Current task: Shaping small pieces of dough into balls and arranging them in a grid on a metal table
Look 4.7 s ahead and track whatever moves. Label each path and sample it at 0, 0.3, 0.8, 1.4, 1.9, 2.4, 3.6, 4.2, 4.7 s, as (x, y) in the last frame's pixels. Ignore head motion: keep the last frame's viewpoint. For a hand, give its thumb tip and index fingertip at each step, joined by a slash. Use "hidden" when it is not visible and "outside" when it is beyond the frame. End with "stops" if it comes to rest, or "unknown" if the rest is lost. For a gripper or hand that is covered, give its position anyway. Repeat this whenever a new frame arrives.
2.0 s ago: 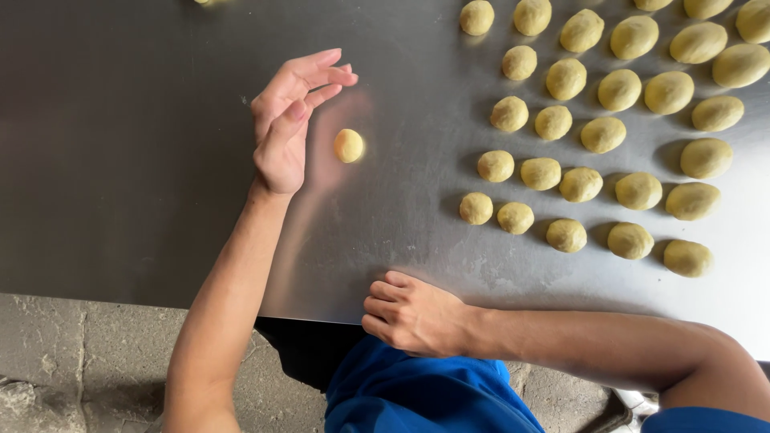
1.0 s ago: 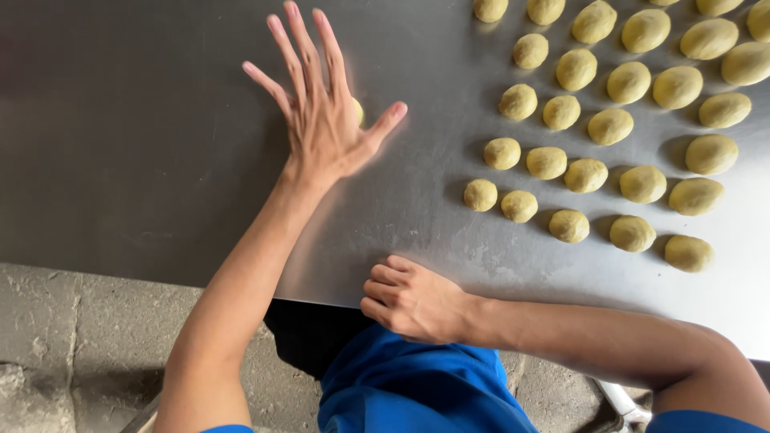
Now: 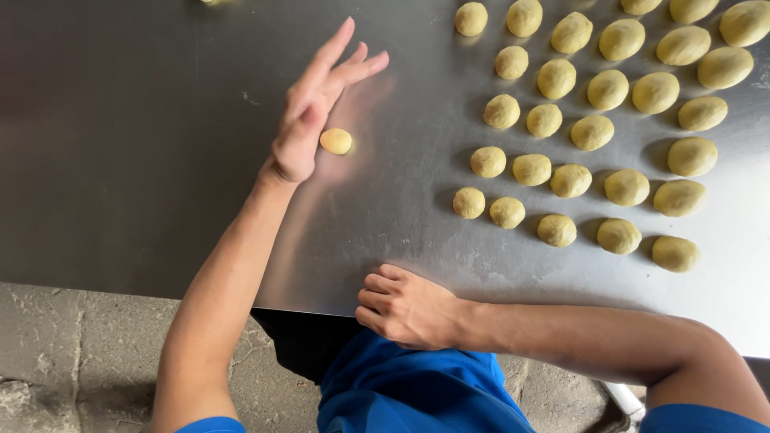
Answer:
left hand: (313, 106)/(346, 29) (408, 107)/(368, 36) (358, 126)/(306, 75) (379, 153)/(338, 91) (417, 159)/(410, 106) (408, 92)/(384, 38) (409, 103)/(409, 61) (416, 126)/(410, 80) (393, 56)/(376, 3)

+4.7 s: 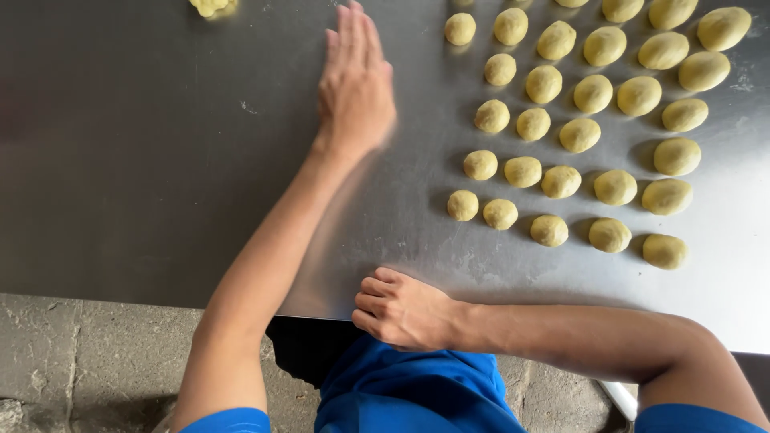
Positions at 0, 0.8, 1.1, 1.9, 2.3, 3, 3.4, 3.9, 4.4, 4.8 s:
left hand: (384, 66)/(367, 16) (407, 117)/(388, 66) (339, 171)/(325, 122) (366, 215)/(378, 213) (389, 103)/(373, 54) (359, 141)/(357, 97) (354, 85)/(370, 45) (396, 83)/(393, 44) (415, 143)/(419, 108) (348, 150)/(339, 109)

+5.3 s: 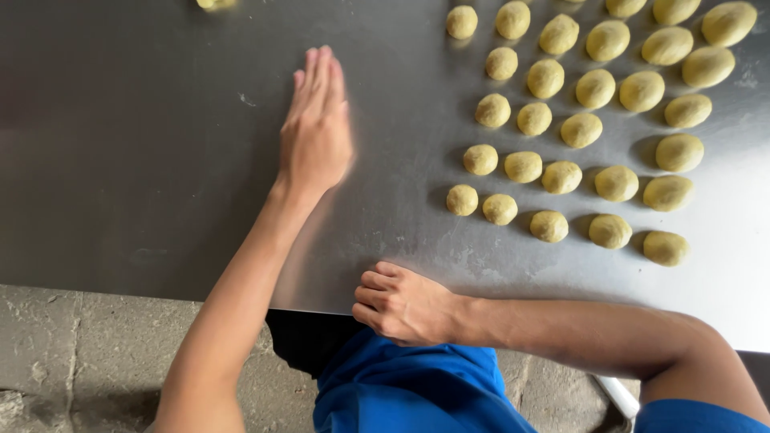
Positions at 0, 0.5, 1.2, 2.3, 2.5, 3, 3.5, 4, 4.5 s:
left hand: (339, 103)/(335, 60) (366, 89)/(373, 48) (352, 113)/(346, 70) (326, 131)/(322, 93) (379, 152)/(382, 119) (324, 110)/(330, 71) (375, 92)/(375, 51) (289, 77)/(305, 56) (343, 161)/(343, 130)

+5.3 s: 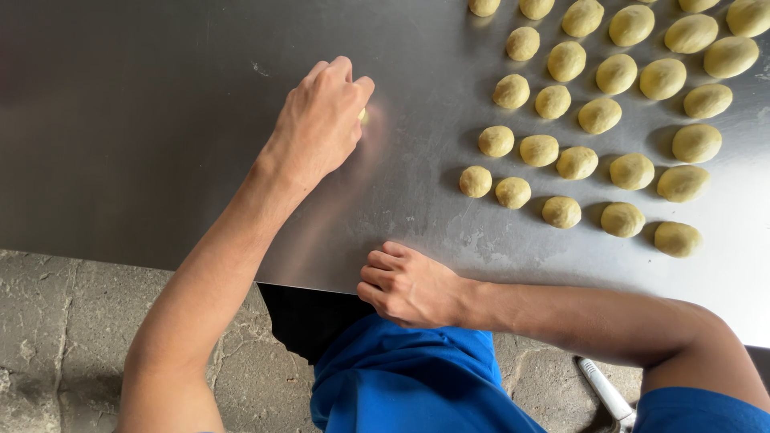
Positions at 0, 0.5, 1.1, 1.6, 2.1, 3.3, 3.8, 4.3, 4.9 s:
small yellow dough ball: (361, 115) hidden hidden hidden hidden (652, 124) stops
left hand: (344, 108)/(340, 117) (467, 87)/(467, 100) (624, 116)/(663, 135) (629, 104)/(654, 123) (634, 108)/(653, 128) unknown

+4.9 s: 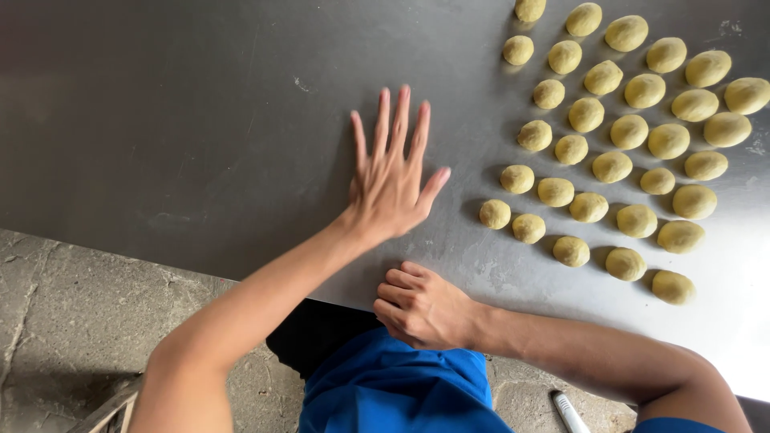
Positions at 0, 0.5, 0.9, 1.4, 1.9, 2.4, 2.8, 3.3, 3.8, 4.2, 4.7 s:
left hand: (449, 164)/(424, 98) (407, 175)/(397, 111) (413, 82)/(401, 17) (463, 152)/(455, 80) (406, 166)/(377, 82) (436, 53)/outside (425, 171)/(408, 104) (414, 65)/outside (455, 130)/(421, 56) (371, 173)/(350, 110) (461, 103)/(431, 29)

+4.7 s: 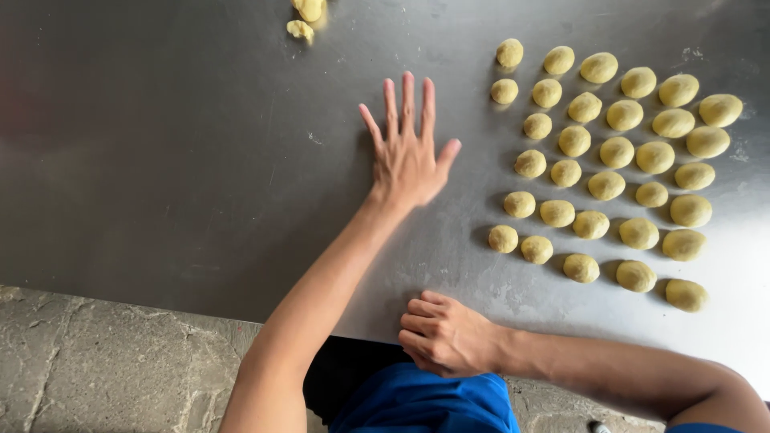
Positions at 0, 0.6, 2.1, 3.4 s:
left hand: (460, 143)/(426, 84) (430, 188)/(415, 139) (440, 177)/(445, 143) (410, 215)/(413, 178)

